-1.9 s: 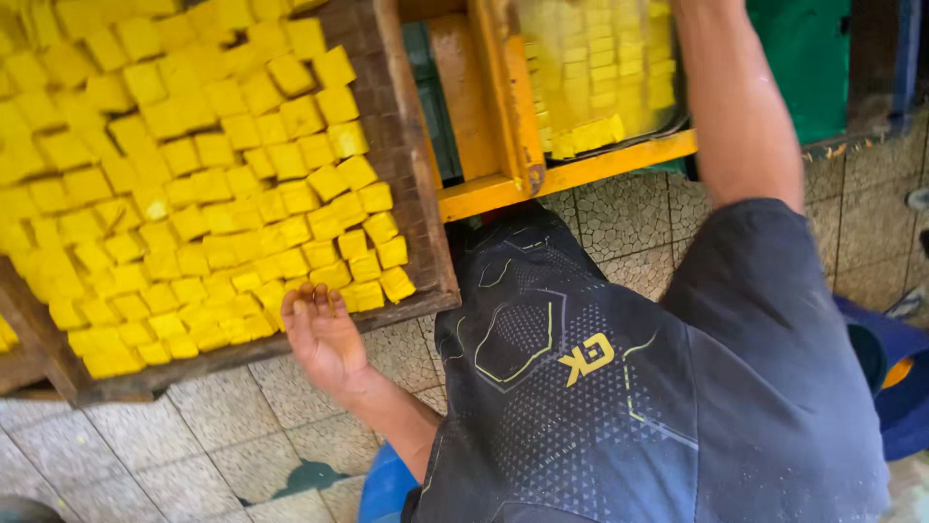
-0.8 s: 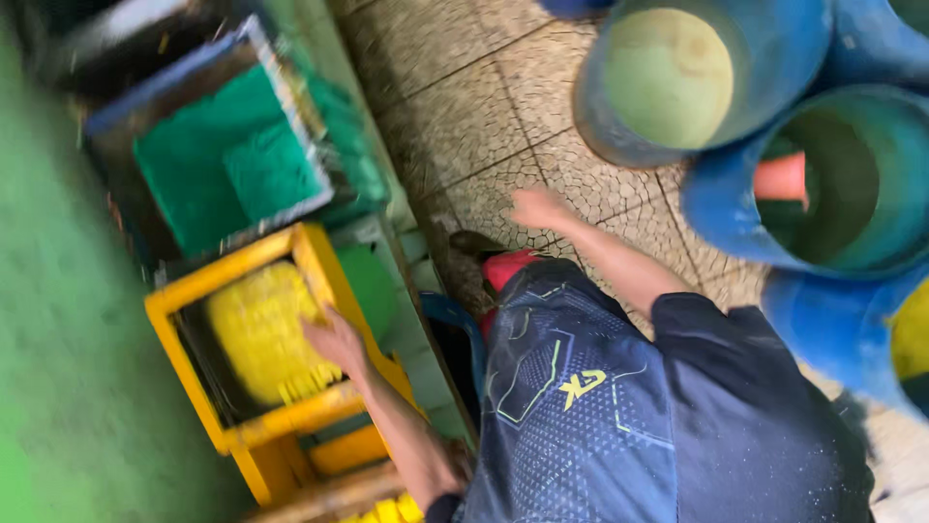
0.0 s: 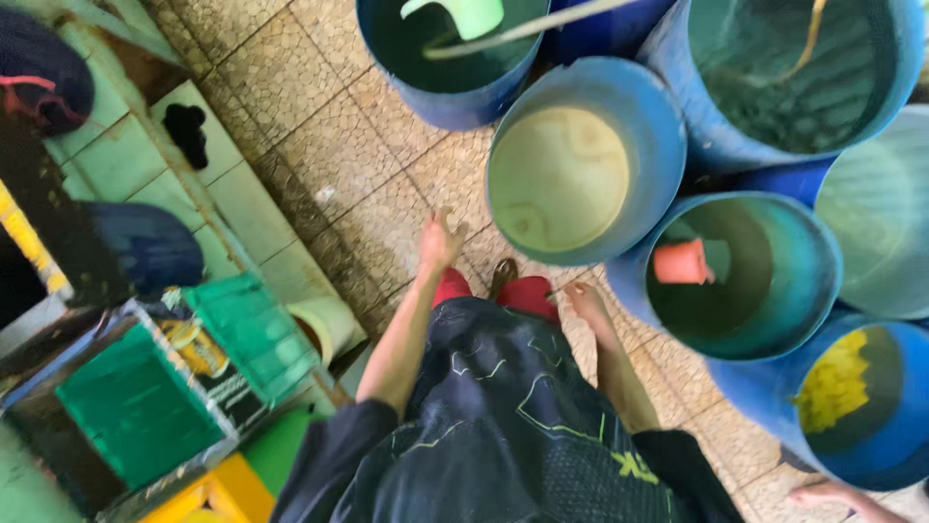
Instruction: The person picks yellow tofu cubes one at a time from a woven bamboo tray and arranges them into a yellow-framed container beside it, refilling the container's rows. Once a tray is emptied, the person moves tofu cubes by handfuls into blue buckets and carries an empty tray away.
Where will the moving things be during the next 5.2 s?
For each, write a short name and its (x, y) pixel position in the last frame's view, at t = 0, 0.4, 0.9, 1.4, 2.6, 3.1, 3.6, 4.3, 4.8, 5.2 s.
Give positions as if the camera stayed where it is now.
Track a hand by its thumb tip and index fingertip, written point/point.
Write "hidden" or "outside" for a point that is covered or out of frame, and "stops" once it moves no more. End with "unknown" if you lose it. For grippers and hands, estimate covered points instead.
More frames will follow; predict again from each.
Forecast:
pale water hose: (534, 26) (534, 26) (534, 26) (561, 37) outside outside hidden hidden hidden hidden
left hand: (469, 221)/(449, 202) (451, 37)/(440, 46) outside (438, 16)/(442, 20) (443, 40)/(436, 51) (476, 123)/(480, 126) (571, 292)/(572, 286) (554, 404)/(556, 391) outside outside
right hand: (559, 278)/(558, 279) (500, 146)/(514, 124) (448, 107)/(454, 108) (458, 115)/(459, 107) (445, 103)/(449, 101) (501, 146)/(500, 159) (515, 382)/(510, 380) outside outside outside

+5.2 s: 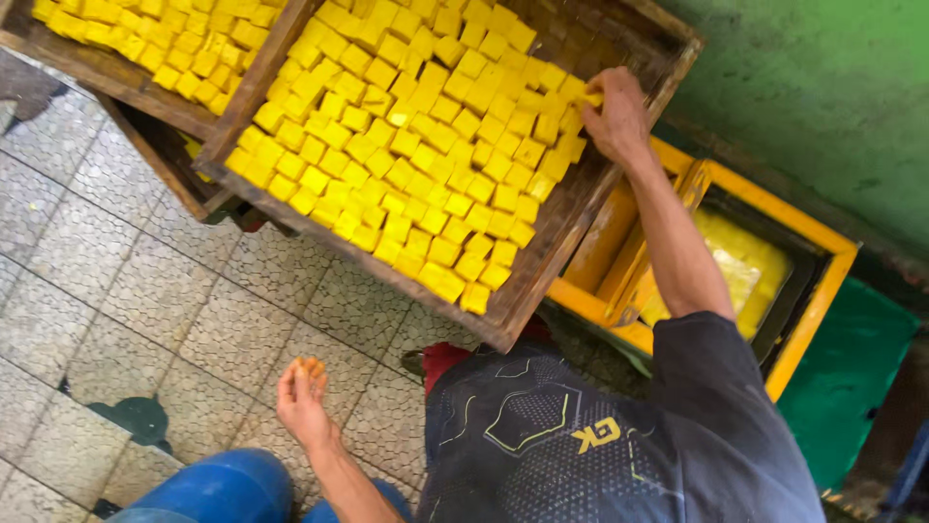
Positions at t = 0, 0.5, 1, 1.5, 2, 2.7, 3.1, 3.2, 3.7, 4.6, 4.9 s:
stack of yellow tofu cubes: (589, 99) (553, 77) (485, 189) (469, 201) (473, 176) (724, 263) (688, 237) (691, 237) (714, 226) stops
stack of yellow tofu cubes: hidden hidden hidden hidden hidden hidden hidden hidden (577, 129) (488, 203) (464, 218)
left hand: (297, 366)/(296, 356) (443, 210)/(443, 197) (472, 170)/(486, 166) (451, 189)/(467, 179) (399, 162)/(440, 145) (573, 235)/(588, 222) (487, 248)/(500, 233) (456, 249)/(469, 232) (432, 248)/(444, 230) (475, 183)/(477, 169) (449, 198)/(470, 193)
right hand: (579, 93)/(588, 75) (551, 88)/(562, 65) (532, 77)/(544, 56) (496, 20)/outside (465, 183)/(488, 130) (733, 245)/(745, 249) (677, 226)/(710, 229) (684, 233)/(712, 229) (582, 125)/(590, 106) (499, 201)/(494, 161) (539, 115)/(546, 101)

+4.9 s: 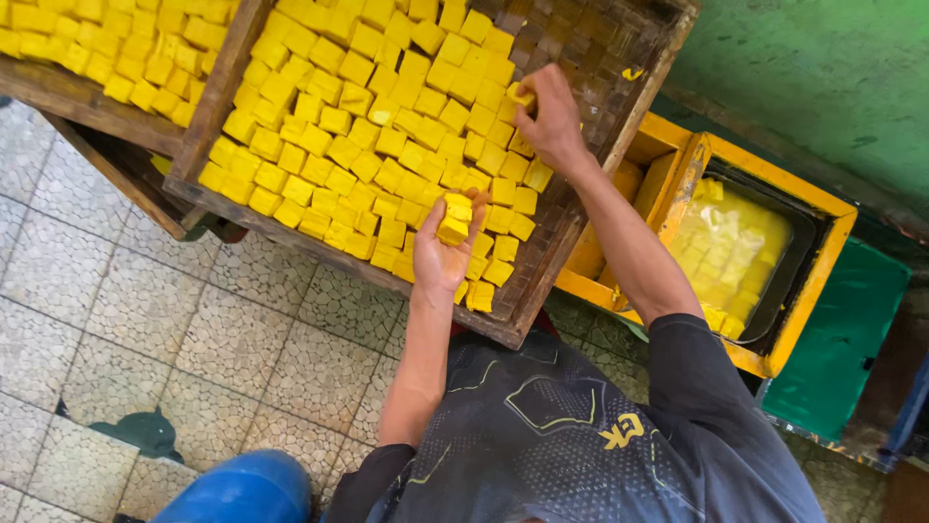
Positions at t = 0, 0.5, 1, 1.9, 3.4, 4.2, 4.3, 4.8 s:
stack of yellow tofu cubes: (454, 219) (435, 213) (485, 261) hidden hidden hidden hidden hidden
yellow tofu cube: (520, 96) (437, 201) hidden hidden hidden hidden hidden hidden
yellow tofu cube: hidden hidden hidden hidden (568, 257) (731, 241) (756, 235) (764, 265)
left hand: (437, 201)/(458, 192) (409, 198)/(431, 184) (441, 216)/(485, 191) (494, 229)/(486, 202) (579, 250)/(580, 239) (734, 244)/(748, 222) (760, 240)/(774, 222) (791, 251)/(783, 242)
right hand: (520, 102)/(526, 86) (499, 142)/(506, 118) (478, 285)/(482, 219) (722, 302)/(730, 284) (768, 258)/(746, 233) (743, 268)/(746, 250) (745, 267)/(756, 247) (788, 378)/(801, 367)

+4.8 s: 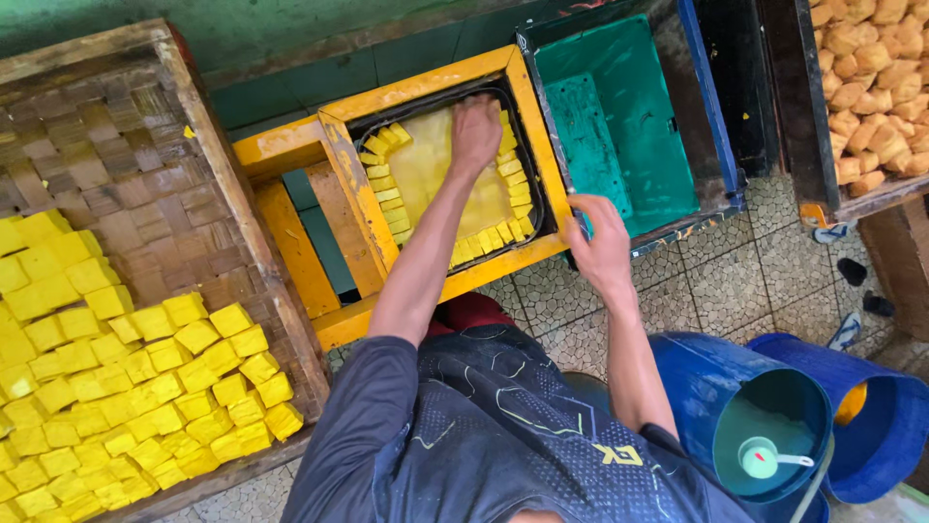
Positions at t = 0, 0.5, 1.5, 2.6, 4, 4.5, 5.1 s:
yellow tofu cube: (502, 122) (484, 103) hidden hidden hidden hidden hidden
stack of yellow tofu cubes: hidden hidden hidden (174, 402) (441, 99) (405, 125) (405, 125)
left hand: (501, 99)/(492, 95) (512, 146)/(488, 126) (196, 274)/(184, 245) (144, 407)/(160, 372) (238, 328)/(221, 313) (170, 280)/(139, 284) (74, 309)/(74, 293)
right hand: (570, 219)/(573, 200) (551, 200)/(550, 189) (243, 286)/(232, 273) (178, 308)/(166, 280) (413, 102)/(460, 81) (70, 176)/(61, 152) (96, 282)/(73, 252)

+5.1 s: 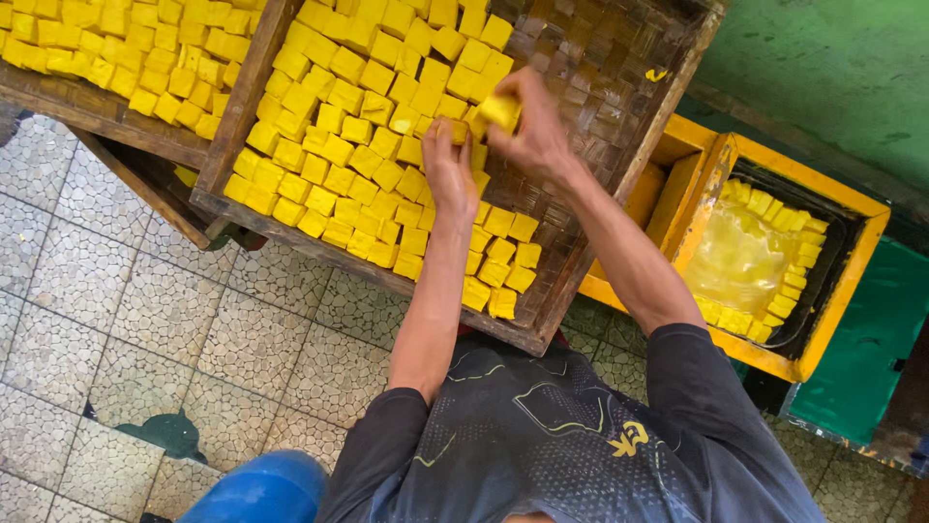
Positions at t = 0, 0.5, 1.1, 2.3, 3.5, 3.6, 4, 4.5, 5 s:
yellow tofu cube: (498, 112) (439, 173) (421, 175) hidden hidden hidden hidden hidden hidden
yellow tofu cube: (496, 68) (502, 61) (474, 145) hidden hidden hidden hidden hidden hidden
left hand: (444, 125)/(447, 115) (413, 157)/(432, 143) (376, 166)/(411, 146) (407, 228)/(401, 216) (478, 259)/(481, 248) (482, 262)/(483, 251) (461, 248)/(462, 238) (371, 210)/(374, 202) (356, 205)/(359, 197)
right hand: (490, 125)/(499, 96) (494, 65)/(511, 48) (468, 165)/(475, 128) (553, 148)/(565, 129) (718, 218)/(722, 234) (724, 215)/(722, 241) (721, 228)/(729, 232) (747, 199)/(753, 200) (503, 55)/(515, 46)

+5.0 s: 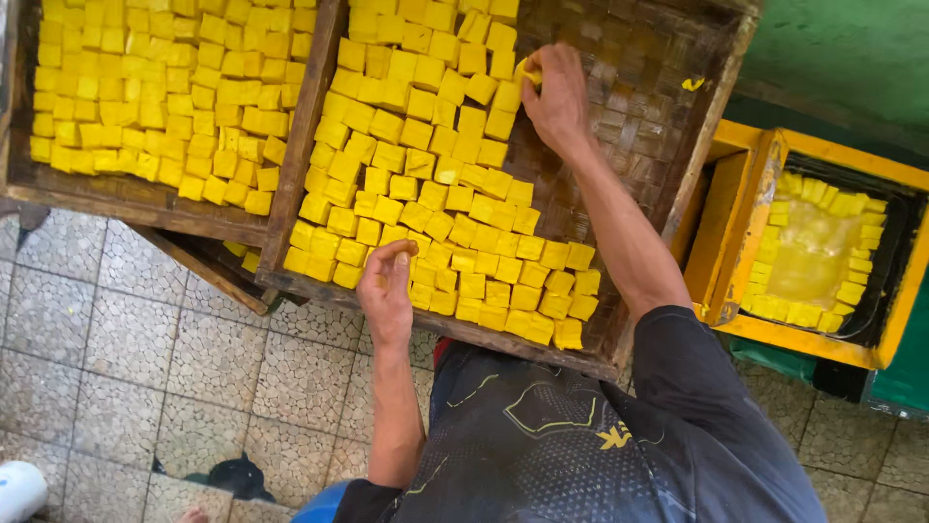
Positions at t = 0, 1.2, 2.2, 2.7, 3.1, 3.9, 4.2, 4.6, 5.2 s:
stack of yellow tofu cubes: hidden (511, 131) (411, 127) (388, 136) (423, 149) hidden hidden hidden hidden
yellow tofu cube: hidden (522, 35) (406, 111) (383, 123) hidden hidden hidden hidden hidden
yellow tofu cube: hidden hidden outside (396, 13) (419, 126) hidden hidden hidden hidden
left hand: (406, 253)/(407, 244) (512, 142)/(506, 118) (382, 115)/(403, 99) (339, 130)/(372, 113) (373, 140)/(425, 114) (421, 218)/(425, 204) (535, 255)/(543, 227) (517, 257)/(508, 231) (489, 260)/(469, 239)
right hand: (525, 78)/(536, 67) (513, 44)/(520, 28) outside (395, 40)/outside (424, 183)/(447, 106) (762, 268)/(778, 251) (631, 262)/(638, 245) (559, 310)/(565, 284) (540, 312)/(532, 279)

